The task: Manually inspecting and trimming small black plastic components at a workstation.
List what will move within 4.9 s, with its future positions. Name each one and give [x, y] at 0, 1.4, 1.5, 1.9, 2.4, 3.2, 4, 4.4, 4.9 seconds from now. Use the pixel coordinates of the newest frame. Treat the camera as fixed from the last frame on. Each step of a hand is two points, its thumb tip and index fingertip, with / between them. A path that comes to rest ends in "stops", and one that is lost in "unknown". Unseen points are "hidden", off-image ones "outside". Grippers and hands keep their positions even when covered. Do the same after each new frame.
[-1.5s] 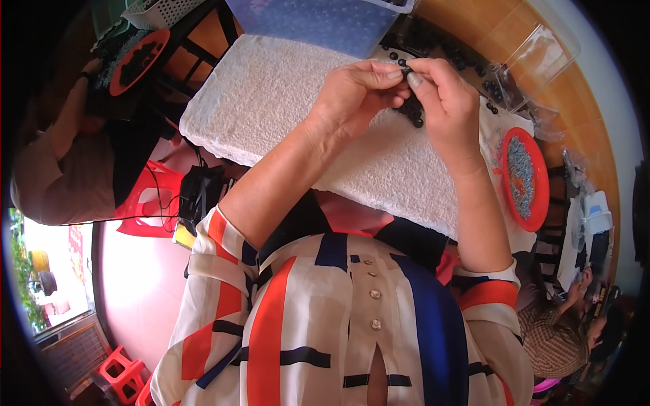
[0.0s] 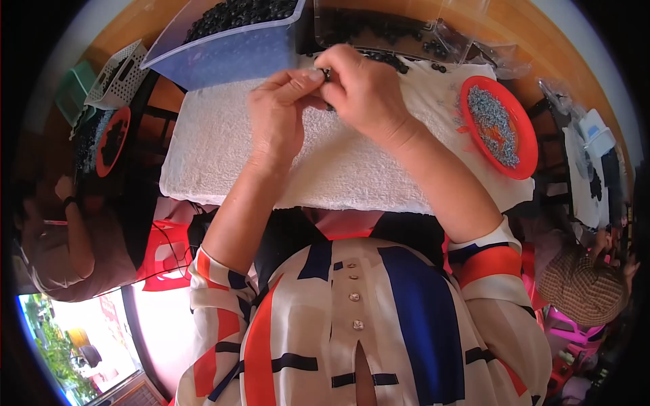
small black plastic component: hidden hidden hidden hidden [342, 53] hidden [334, 52] [321, 48] [328, 66]
left hand: [311, 69]/[318, 72] [344, 72]/[344, 59] [344, 63]/[347, 51] [335, 48]/[338, 41] [334, 51]/[343, 43] [341, 61]/[344, 61] [327, 54]/[331, 51] [308, 46]/[317, 42] [318, 67]/[323, 64]
right hand: [330, 74]/[333, 58] [364, 67]/[364, 70] [350, 61]/[349, 70] [347, 51]/[343, 62] [347, 57]/[339, 64] [346, 61]/[344, 74] [345, 62]/[343, 72] [334, 83]/[336, 85] [407, 67]/[403, 66]

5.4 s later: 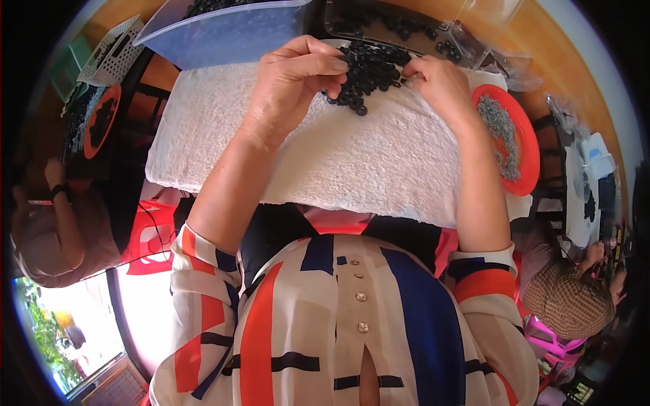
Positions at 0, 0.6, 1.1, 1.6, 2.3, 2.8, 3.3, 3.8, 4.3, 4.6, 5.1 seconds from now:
small black plastic component: [344, 60] [339, 63] [345, 66] [363, 71] [366, 66] [366, 63] [362, 62] [351, 53] stops
small black plastic component: hidden hidden hidden hidden hidden hidden hidden hidden [405, 78] [363, 46] [357, 51]
left hand: [336, 61]/[334, 58] [332, 60]/[337, 61] [339, 61]/[345, 59] [353, 69]/[361, 65] [356, 62]/[360, 61] [355, 64]/[363, 64] [351, 60]/[360, 61] [337, 53]/[348, 51] [341, 57]/[351, 54] [349, 58]/[356, 57] [346, 54]/[354, 53]
right hand: [414, 80]/[410, 74] [463, 87]/[463, 82] [469, 110]/[463, 103] [458, 100]/[452, 95] [385, 66]/[384, 62] [379, 63]/[379, 62] [372, 61]/[370, 64] [417, 76]/[415, 71] [411, 87]/[413, 78] [373, 47]/[365, 43] [365, 50]/[359, 45]

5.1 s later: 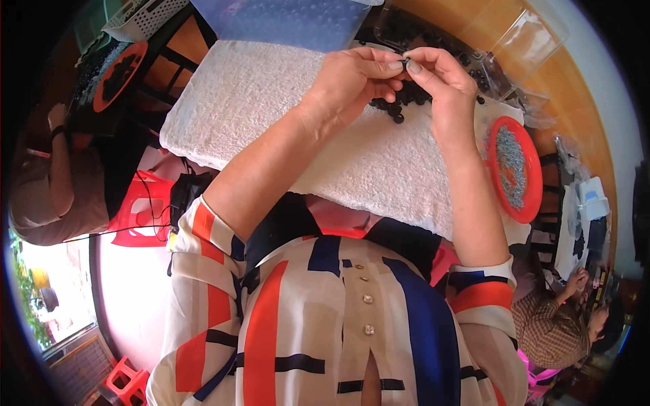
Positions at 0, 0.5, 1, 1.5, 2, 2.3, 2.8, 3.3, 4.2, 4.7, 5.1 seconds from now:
small black plastic component: [406, 62] [410, 64] [410, 66] [405, 66] [414, 71] [412, 76] hidden hidden hidden hidden hidden
small black plastic component: hidden hidden hidden hidden hidden hidden hidden [421, 95] [406, 80] [406, 73] [404, 70]
left hand: [394, 62]/[400, 63] [399, 67]/[400, 64] [398, 68]/[401, 66] [389, 66]/[398, 68] [385, 58]/[400, 67] [387, 61]/[399, 73] [358, 42]/[368, 53] [387, 64]/[389, 72] [398, 74]/[402, 73] [394, 68]/[409, 68] [392, 63]/[406, 63]
right hand: [414, 63]/[409, 56] [417, 67]/[412, 59] [417, 67]/[413, 59] [404, 78]/[407, 61] [409, 75]/[420, 67] [403, 76]/[415, 68] [419, 39]/[422, 30] [425, 99]/[427, 90] [497, 137]/[496, 130] [477, 143]/[472, 137] [457, 128]/[456, 119]

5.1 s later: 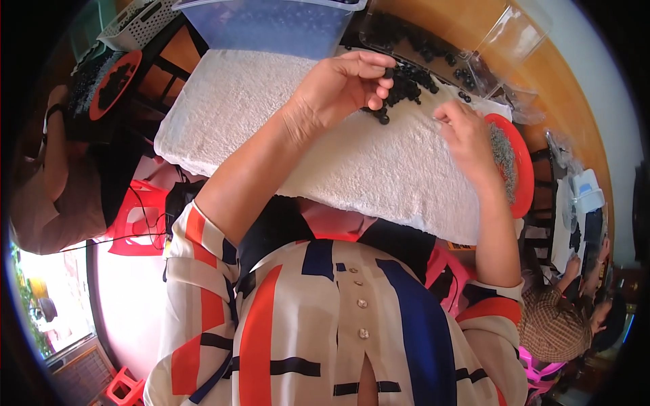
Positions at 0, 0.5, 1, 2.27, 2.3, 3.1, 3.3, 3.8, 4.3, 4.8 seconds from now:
small black plastic component: [389, 72] [388, 66] [398, 71] [401, 82] [402, 83] [395, 71] [397, 71] [364, 45] [369, 52] [375, 56]
left hand: [377, 66]/[391, 66] [380, 59]/[396, 71] [386, 66]/[392, 75] [392, 78]/[393, 78] [393, 79]/[393, 79] [384, 67]/[387, 70] [383, 66]/[389, 69] [357, 45]/[366, 45] [358, 51]/[367, 50] [363, 56]/[372, 54]
right hand: [444, 127]/[443, 119] [419, 91]/[418, 78] [409, 79]/[400, 66] [414, 84]/[409, 79] [415, 83]/[410, 79] [410, 78]/[402, 64] [407, 81]/[402, 69] [416, 91]/[410, 83] [404, 100]/[400, 96] [402, 100]/[400, 95]

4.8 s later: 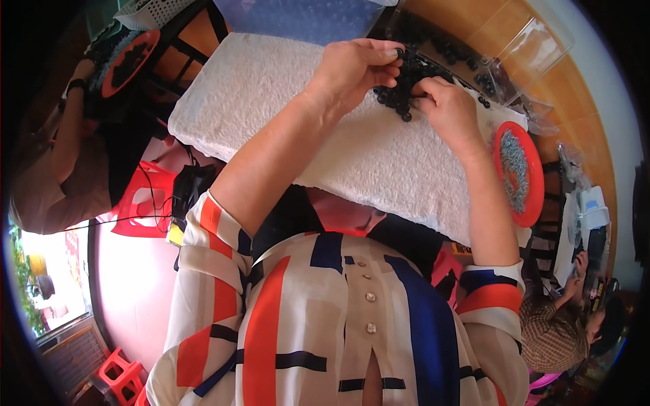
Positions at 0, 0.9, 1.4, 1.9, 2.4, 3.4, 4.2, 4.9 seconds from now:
small black plastic component: [400, 53] [404, 58] [414, 61] [414, 62] [414, 63] [412, 64] [411, 67] [417, 73]
small black plastic component: hidden [416, 104] [418, 59] [418, 61] [417, 61] [414, 62] [413, 66] [419, 73]
left hand: [389, 52]/[398, 51] [395, 57]/[401, 56] [404, 60]/[407, 59] [408, 63]/[408, 59] [407, 62]/[408, 61] [401, 62]/[405, 62] [396, 62]/[403, 64] [399, 55]/[412, 70]
right hand: [422, 100]/[421, 94] [425, 106]/[422, 98] [426, 61]/[424, 54] [425, 62]/[421, 54] [423, 61]/[418, 53] [422, 62]/[418, 55] [409, 76]/[417, 60] [412, 75]/[423, 71]

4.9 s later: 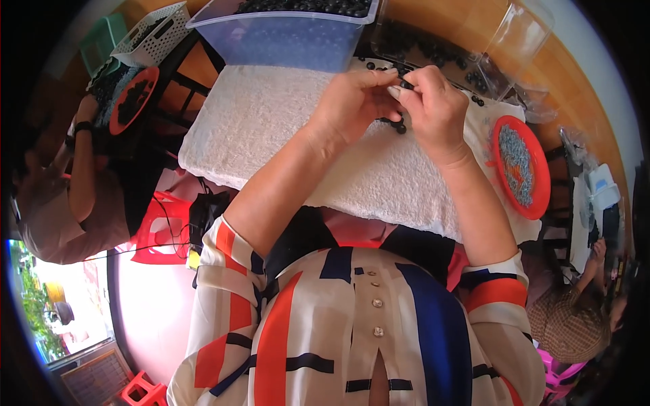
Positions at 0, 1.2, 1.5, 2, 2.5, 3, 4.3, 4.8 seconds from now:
small black plastic component: hidden [416, 80] [417, 79] [411, 84] [414, 91] [414, 93] [436, 84] [448, 87]
left hand: [386, 69]/[401, 82] [366, 64]/[377, 75] [389, 75]/[395, 80] [401, 80]/[408, 80] [412, 96]/[412, 87] [413, 99]/[415, 92] [409, 95]/[407, 99] [437, 102]/[433, 89]
right hand: [401, 87]/[411, 82] [420, 86]/[418, 75] [424, 87]/[420, 74] [421, 94]/[419, 81] [425, 92]/[419, 78] [425, 93]/[416, 82] [444, 82]/[438, 79] [458, 84]/[449, 75]

